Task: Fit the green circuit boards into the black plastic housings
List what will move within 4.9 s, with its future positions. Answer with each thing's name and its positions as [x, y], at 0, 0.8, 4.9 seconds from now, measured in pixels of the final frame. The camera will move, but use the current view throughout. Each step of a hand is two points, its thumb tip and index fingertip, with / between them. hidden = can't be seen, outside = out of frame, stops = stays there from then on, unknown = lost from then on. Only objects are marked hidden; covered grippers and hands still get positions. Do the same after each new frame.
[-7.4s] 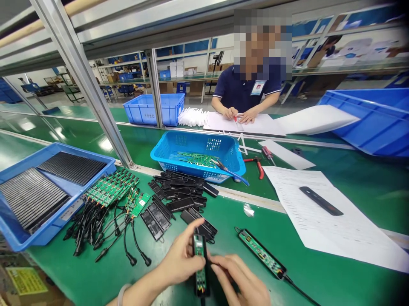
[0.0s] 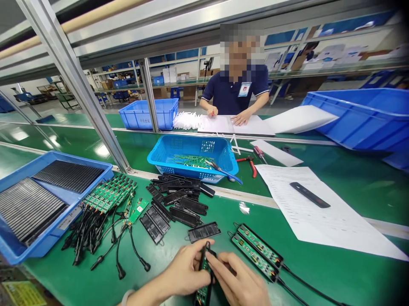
green circuit board in black housing with cable: [204, 279] [199, 254] [251, 266]
left hand: [207, 281]/[217, 245] [207, 252]/[201, 229] [210, 259]/[194, 219]
right hand: [219, 267]/[205, 255] [240, 213]/[238, 221] unknown

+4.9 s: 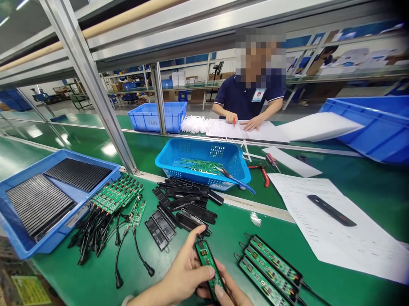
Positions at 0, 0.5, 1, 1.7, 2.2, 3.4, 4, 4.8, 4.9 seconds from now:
green circuit board in black housing with cable: [275, 258] [275, 258] [275, 258] [275, 258] [275, 258] [275, 258] [275, 258] [263, 247] [265, 248]
green circuit board in black housing with cable: [271, 271] [271, 271] [271, 271] [271, 271] [271, 271] [271, 271] [271, 271] [257, 257] [261, 262]
green circuit board in black housing with cable: [210, 268] [212, 273] [210, 276] [203, 256] [204, 259] [205, 288] [205, 287] [229, 290] [235, 296]
left hand: [220, 273]/[201, 227] [215, 259]/[209, 240] [206, 247]/[208, 251] [209, 251]/[191, 218] [209, 254]/[194, 218] [210, 292]/[219, 244] [210, 291]/[218, 250] [233, 304]/[215, 266] outside/[224, 273]

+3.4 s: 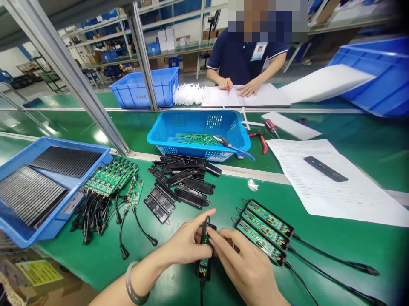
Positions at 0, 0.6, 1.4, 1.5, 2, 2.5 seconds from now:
green circuit board in black housing with cable: [269, 218] [269, 218] [259, 209] [260, 210] [257, 212] [259, 219]
green circuit board in black housing with cable: [265, 229] [265, 229] [252, 218] [256, 222] [247, 221] [249, 230]
green circuit board in black housing with cable: [261, 241] [261, 241] [259, 240] [256, 240] [243, 234] [243, 242]
green circuit board in black housing with cable: [205, 252] [205, 251] [227, 248] [232, 252] [237, 255] [233, 249]
left hand: [209, 254]/[217, 212] [210, 253]/[216, 217] [230, 259]/[213, 231] [233, 262]/[221, 235] [236, 265]/[231, 231] [232, 260]/[235, 211]
right hand: [220, 241]/[207, 230] [209, 234]/[205, 240] [249, 207]/[247, 207] [255, 226]/[259, 209] [249, 225]/[255, 218] [241, 251]/[248, 222]

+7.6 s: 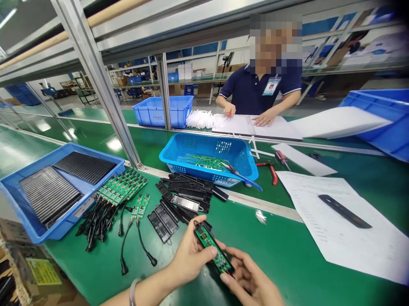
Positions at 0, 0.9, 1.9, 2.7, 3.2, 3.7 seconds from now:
green circuit board in black housing with cable: [213, 249] [208, 240] [207, 242] [216, 275] [215, 278] [211, 258]
left hand: [220, 250]/[206, 218] [212, 235]/[199, 212] [213, 240]/[202, 215] [217, 278]/[225, 241] [218, 282]/[227, 244] [223, 261]/[213, 231]
right hand: [223, 269]/[218, 249] [220, 269]/[223, 275] [223, 267]/[215, 252] [231, 269]/[220, 257] [231, 268]/[217, 259] [252, 226]/[250, 233]

